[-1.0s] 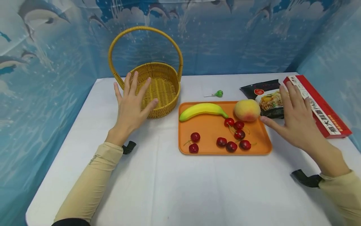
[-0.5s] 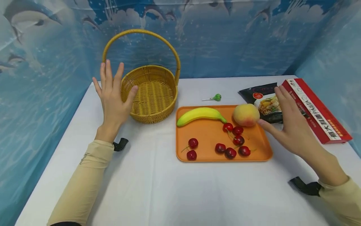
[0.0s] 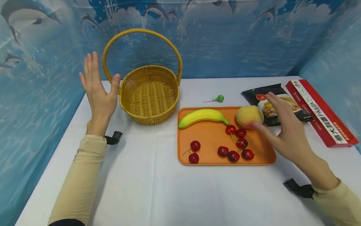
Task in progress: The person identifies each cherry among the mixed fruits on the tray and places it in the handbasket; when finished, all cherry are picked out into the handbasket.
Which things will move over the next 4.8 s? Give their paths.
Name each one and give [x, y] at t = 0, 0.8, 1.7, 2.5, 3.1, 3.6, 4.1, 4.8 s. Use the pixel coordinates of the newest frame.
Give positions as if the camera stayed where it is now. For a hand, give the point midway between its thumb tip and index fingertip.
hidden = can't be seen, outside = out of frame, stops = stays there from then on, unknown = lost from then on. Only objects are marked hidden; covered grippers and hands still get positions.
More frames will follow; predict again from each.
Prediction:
red cherry: [248, 154] [248, 154] [251, 151] [215, 115] [181, 102] [154, 115] stops
left hand: [113, 65] [131, 89] [131, 93] stops
right hand: [264, 111] [251, 148] [253, 155] [218, 116] [181, 104] [174, 96] [199, 114] [196, 142]

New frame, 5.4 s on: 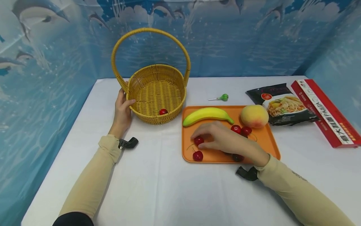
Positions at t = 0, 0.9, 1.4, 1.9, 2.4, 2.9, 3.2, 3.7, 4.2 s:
red cherry: [199, 141] [188, 104] [173, 105] [160, 89] stops
red cherry: [197, 156] [197, 156] [197, 156] [197, 156] [197, 156] [197, 156] [196, 151] [196, 138] [186, 104]
right hand: [200, 145] [190, 107] [178, 98] [190, 107] [194, 134] [198, 155] [197, 155] [197, 141] [187, 106]

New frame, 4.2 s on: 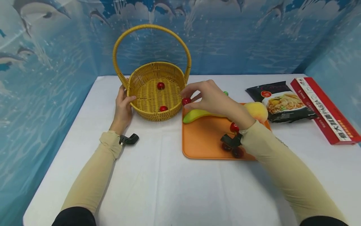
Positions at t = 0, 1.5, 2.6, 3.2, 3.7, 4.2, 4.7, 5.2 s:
red cherry: [187, 102] [171, 108] stops
red cherry: [226, 147] [226, 147] [226, 147] [223, 142] [202, 112] [181, 93] [177, 97] [174, 84]
right hand: [188, 103] [215, 110] [230, 145] [226, 144] [206, 115] [184, 94] [184, 93] [209, 107]

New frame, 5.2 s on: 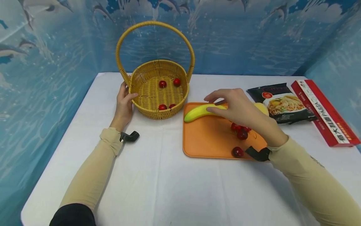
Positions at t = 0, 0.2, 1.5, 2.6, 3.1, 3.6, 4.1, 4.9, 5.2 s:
red cherry: [237, 152] [237, 152] [238, 153] [207, 113] [186, 92] [175, 86] [165, 88] stops
right hand: [212, 106] [222, 112] [242, 155] [212, 115] [190, 93] [178, 87] [193, 91] [232, 108] [240, 119]

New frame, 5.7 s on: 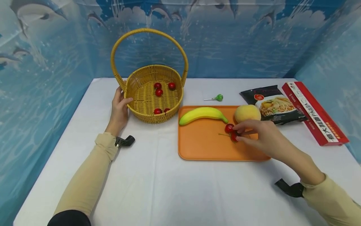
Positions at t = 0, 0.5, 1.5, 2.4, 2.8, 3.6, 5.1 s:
red cherry: [235, 136] [232, 143] [202, 114] [150, 103] stops
right hand: [241, 136] [238, 145] [206, 115] [181, 99] [195, 106] [219, 117] [231, 138]

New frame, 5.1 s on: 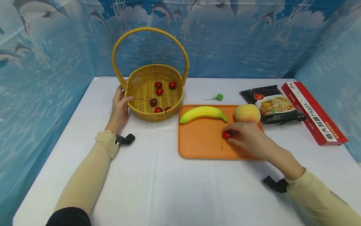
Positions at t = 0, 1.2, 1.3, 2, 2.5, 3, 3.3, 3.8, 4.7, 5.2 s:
red cherry: [227, 134] [188, 102] [184, 99] [159, 99] stops
red cherry: hidden hidden hidden hidden hidden hidden [239, 130] [239, 130] [249, 137] [239, 138]
right hand: [231, 137] [191, 104] [187, 102] [185, 102] [211, 114] [234, 119] [241, 124] [243, 134] [255, 138] [243, 140]

